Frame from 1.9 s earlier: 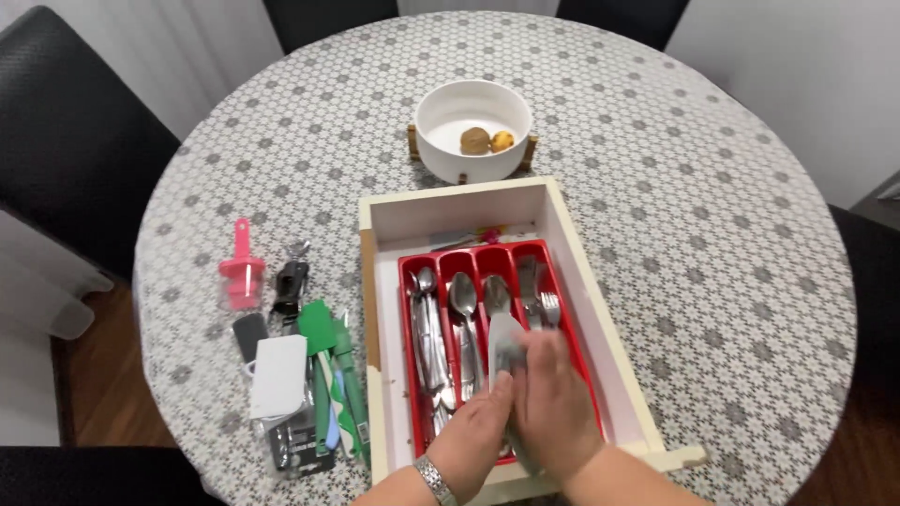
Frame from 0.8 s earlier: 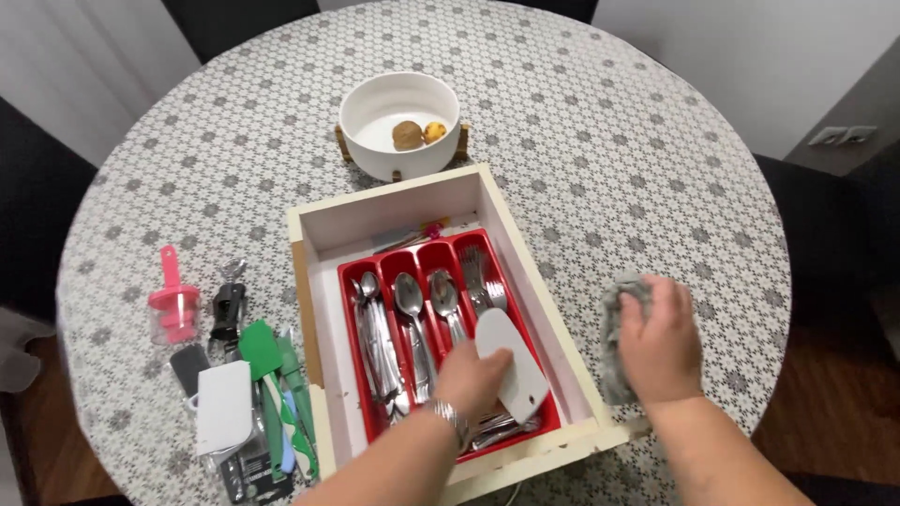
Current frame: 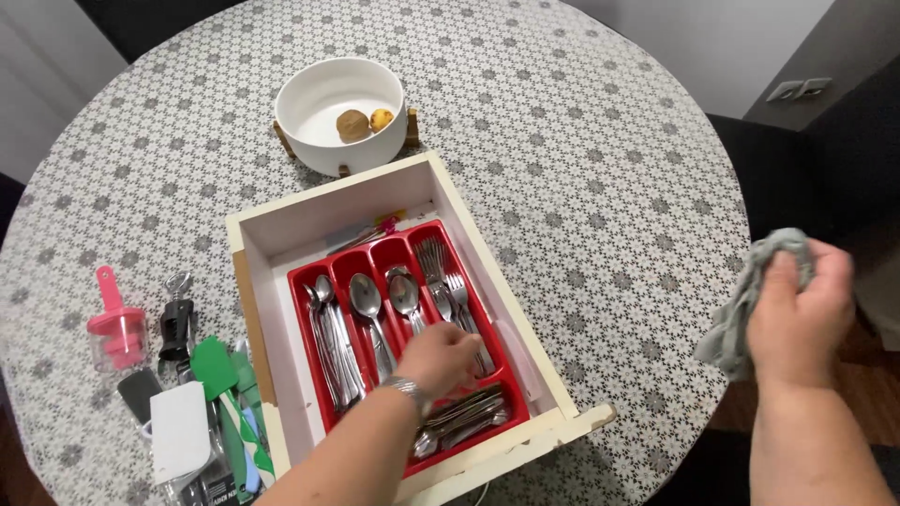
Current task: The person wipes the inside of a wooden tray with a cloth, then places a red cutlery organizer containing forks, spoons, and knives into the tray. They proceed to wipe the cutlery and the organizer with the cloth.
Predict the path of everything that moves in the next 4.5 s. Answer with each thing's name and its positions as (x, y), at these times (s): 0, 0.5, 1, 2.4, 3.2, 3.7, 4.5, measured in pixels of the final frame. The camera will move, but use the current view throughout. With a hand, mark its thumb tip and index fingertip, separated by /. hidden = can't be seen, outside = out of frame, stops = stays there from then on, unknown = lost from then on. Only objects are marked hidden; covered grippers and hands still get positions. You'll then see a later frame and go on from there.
gray-green cloth: (748, 302) (519, 375) (479, 387) (428, 423) (543, 395) (608, 355) (565, 363)
white rectangular dough scraper: (180, 430) (189, 419) (174, 429) (397, 408) (479, 366) (501, 318) (506, 329)
left hand: (477, 340)/(480, 358) (224, 426)/(165, 438) (172, 448)/(180, 436) (383, 396)/(456, 395) (479, 348)/(429, 325) (491, 274)/(486, 299) (376, 300)/(372, 299)
right hand: (777, 260)/(786, 250) (516, 335)/(514, 307) (471, 349)/(468, 322) (425, 399)/(430, 383) (529, 337)/(503, 324) (630, 300)/(606, 293) (575, 309)/(580, 299)

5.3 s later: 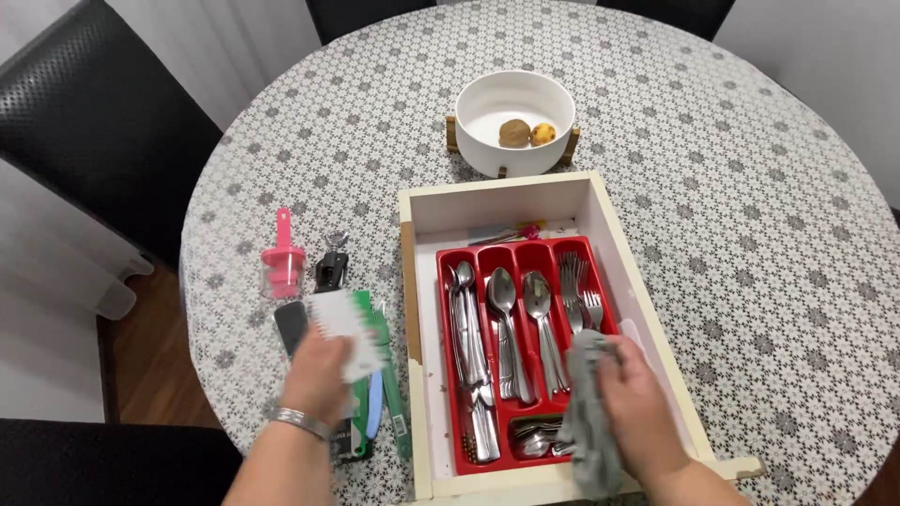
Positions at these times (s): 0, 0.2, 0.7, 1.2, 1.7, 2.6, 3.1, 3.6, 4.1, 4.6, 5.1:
gray-green cloth: (591, 410) (501, 383) (609, 387) (532, 391) (568, 366) (645, 400) (644, 411) (644, 407) (574, 355) (615, 365) (558, 385)
white serrated scraper: (345, 335) (494, 364) (530, 393) (536, 352) (567, 363) (601, 279) stops
small clear and white grater: (317, 385) (317, 385) (317, 385) (317, 385) (317, 385) (317, 385) (317, 385) (332, 364) (559, 360) (579, 398) (544, 340)
left hand: (354, 346)/(362, 334) (497, 406)/(494, 404) (531, 391)/(534, 370) (512, 334)/(569, 378) (567, 343)/(575, 367) (589, 253)/(605, 283) (406, 334)/(408, 327) (348, 378)/(301, 366) (567, 367)/(560, 323) (573, 379)/(586, 381) (576, 348)/(568, 334)
right hand: (595, 356)/(579, 352) (512, 366)/(512, 356) (586, 325)/(574, 338) (548, 375)/(547, 391) (577, 350)/(584, 352) (653, 383)/(654, 367) (650, 380)/(651, 370) (647, 373)/(648, 358) (570, 340)/(574, 329) (614, 321)/(601, 326) (565, 336)/(561, 333)

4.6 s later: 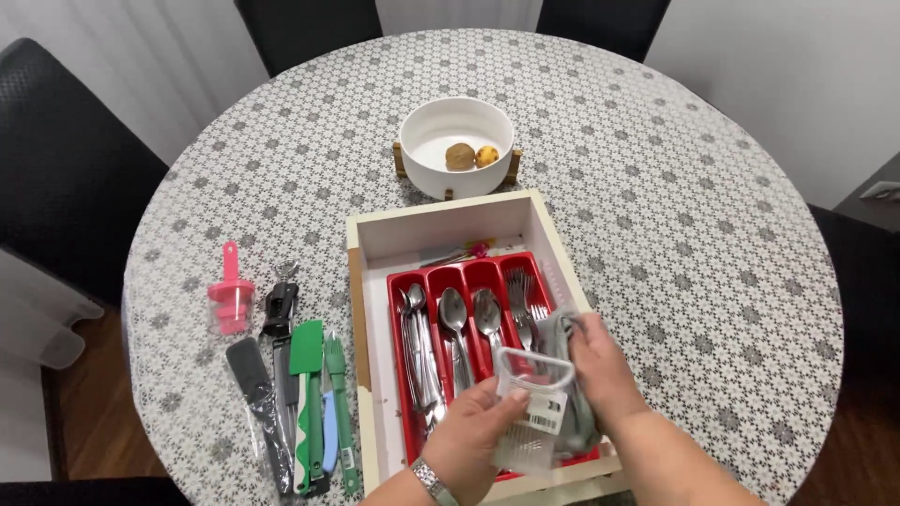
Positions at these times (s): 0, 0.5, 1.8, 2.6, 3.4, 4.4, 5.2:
gray-green cloth: (567, 372) (511, 396) (582, 363) (606, 396) (600, 411) (551, 403) (454, 406)
small clear and white grater: (532, 408) (489, 354) (536, 393) (554, 280) (556, 289) stops
green and white spatula: (305, 389) (305, 389) (305, 389) (305, 389) (305, 389) (363, 350) (463, 360)
left hand: (524, 389)/(537, 391) (512, 360)/(516, 346) (537, 365)/(544, 373) (550, 254)/(538, 259) (421, 356)/(424, 348) (371, 380)/(395, 373) (449, 437)/(455, 399)
right hand: (563, 330)/(552, 335) (514, 348)/(513, 345) (592, 327)/(593, 328) (616, 374)/(616, 366) (607, 383)/(613, 365) (543, 370)/(552, 354) (466, 402)/(472, 393)

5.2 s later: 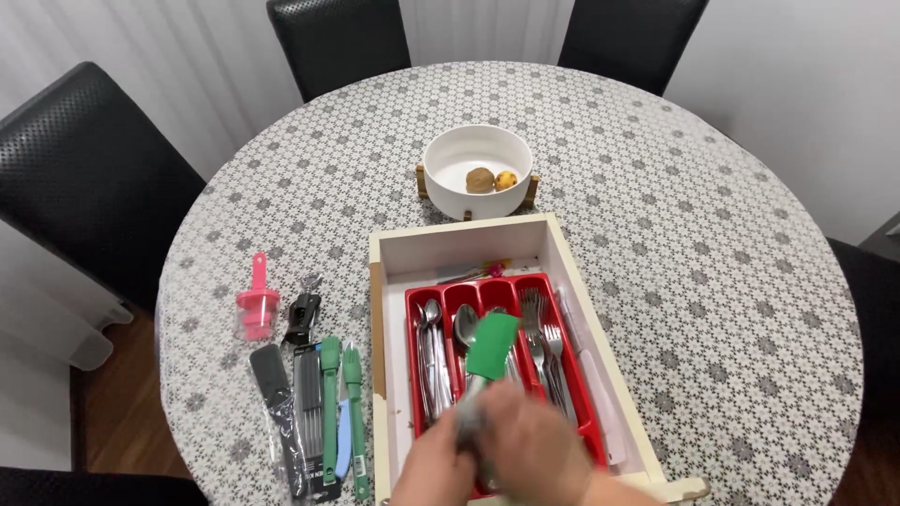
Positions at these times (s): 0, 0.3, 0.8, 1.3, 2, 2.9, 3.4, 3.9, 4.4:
gray-green cloth: (471, 422) (493, 394) (559, 435) (568, 437) (568, 433) (481, 449) (578, 403) (565, 420) (568, 424)
green and white spatula: (481, 377) (501, 387) (406, 369) (400, 389) stops
green silicone brush: (356, 419) (356, 419) (356, 419) (356, 419) (325, 357) (492, 392) (440, 368) (417, 388) (411, 421)
green silicone brush: (330, 408) (330, 408) (330, 408) (330, 408) (330, 408) (330, 408) (330, 408) (330, 408) (332, 375)
left hand: (465, 453)/(472, 416) (481, 456)/(481, 432) (427, 436)/(436, 408) (373, 399)/(386, 391) (339, 380)/(347, 376) (490, 431)/(483, 447) (445, 432)/(431, 376) (438, 444)/(445, 411) (335, 410)/(344, 399)
right hand: (483, 418)/(488, 410) (509, 383)/(509, 378) (563, 411)/(565, 403) (568, 406)/(572, 396) (571, 404)/(574, 393) (479, 447)/(488, 427) (581, 365)/(589, 371) (559, 392)/(566, 388) (560, 390)/(567, 386)

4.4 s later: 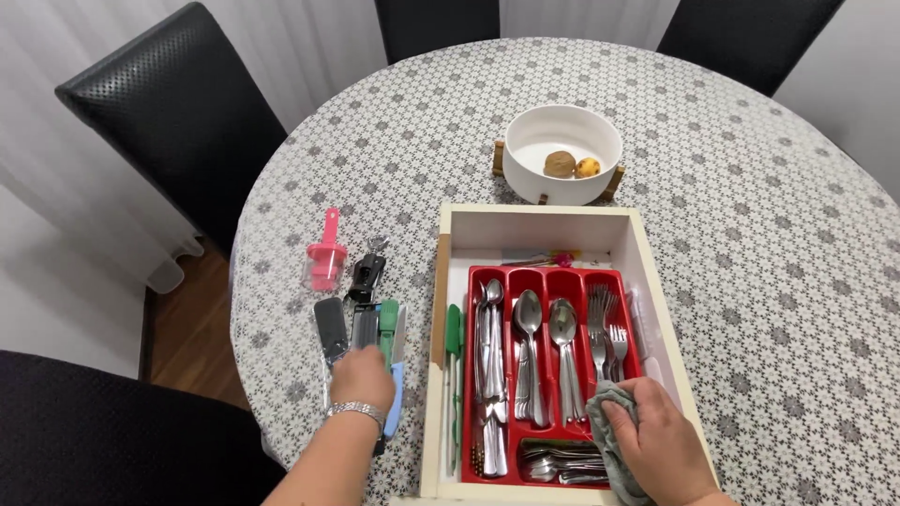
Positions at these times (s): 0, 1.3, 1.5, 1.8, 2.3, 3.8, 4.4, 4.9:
gray-green cloth: (612, 439) (538, 419) (586, 389) (551, 447) (545, 408) (602, 443) (584, 450) (593, 445)
green silicone brush: (385, 344) (580, 378) (613, 424) (599, 405) (579, 403) (505, 357) (463, 363) (462, 361)
left hand: (376, 377)/(385, 368) (539, 422)/(556, 424) (554, 445)/(576, 453) (550, 448)/(562, 449) (522, 450)/(519, 430) (479, 430)/(459, 401) (478, 433)/(473, 399) (469, 411)/(479, 410)
right hand: (609, 403)/(616, 399) (543, 403)/(550, 403) (581, 383)/(596, 379) (554, 431)/(561, 429) (564, 404)/(566, 398) (612, 380)/(582, 403) (581, 397)/(576, 424) (590, 395)/(581, 412)

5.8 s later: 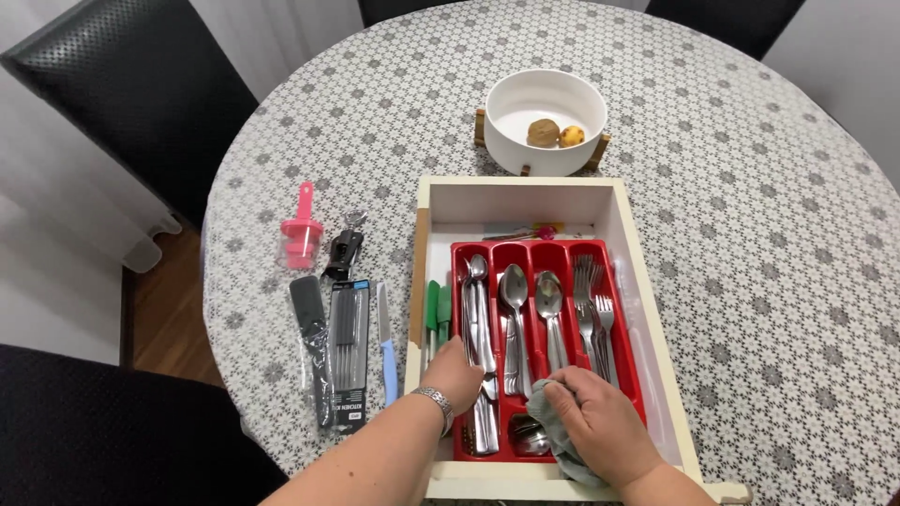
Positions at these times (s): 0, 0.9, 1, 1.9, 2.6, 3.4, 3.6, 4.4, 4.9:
gray-green cloth: (557, 429) (553, 419) (553, 418) (544, 347) (544, 357) (566, 412) (567, 415) (566, 380) (581, 384)
green silicone brush: (444, 335) (440, 353) stops
blue-handled knife: (388, 347) (388, 347) (380, 322) (523, 414) (512, 382) (436, 367) (439, 365) (438, 390) (438, 390)
black corkscrew: (345, 249) (345, 249) (345, 249) (345, 249) (345, 249) (345, 249) (345, 249) (348, 238) (426, 266)
left hand: (473, 370)/(457, 345) (372, 348)/(366, 351) (391, 350)/(381, 357) (515, 410)/(527, 401) (480, 426)/(498, 371) (457, 425)/(454, 393) (458, 428)/(466, 390) (346, 258)/(322, 246) (422, 267)/(432, 256)
right hand: (548, 383)/(546, 397) (552, 372)/(549, 387) (552, 371)/(548, 388) (538, 343)/(543, 335) (540, 361)/(542, 351) (552, 382)/(557, 365) (554, 382)/(557, 368) (558, 370)/(566, 357) (568, 351)/(564, 348)

